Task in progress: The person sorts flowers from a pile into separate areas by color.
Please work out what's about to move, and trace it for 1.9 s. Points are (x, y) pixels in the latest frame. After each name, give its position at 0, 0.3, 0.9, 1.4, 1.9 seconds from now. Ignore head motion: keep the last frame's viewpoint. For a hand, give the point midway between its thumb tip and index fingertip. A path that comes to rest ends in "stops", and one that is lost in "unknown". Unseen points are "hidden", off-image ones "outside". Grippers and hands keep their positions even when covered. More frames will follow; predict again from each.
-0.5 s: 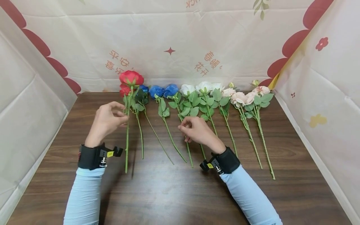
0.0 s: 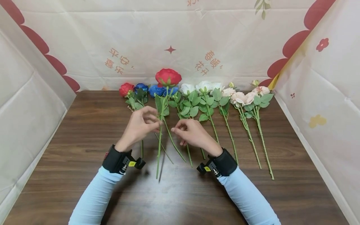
large red rose with green stem: (163, 114) (172, 115) (173, 113) (177, 113) (165, 121)
left hand: (165, 119) (174, 122) (176, 123) (173, 121) (121, 105)
right hand: (179, 132) (174, 135) (175, 137) (178, 135) (169, 138)

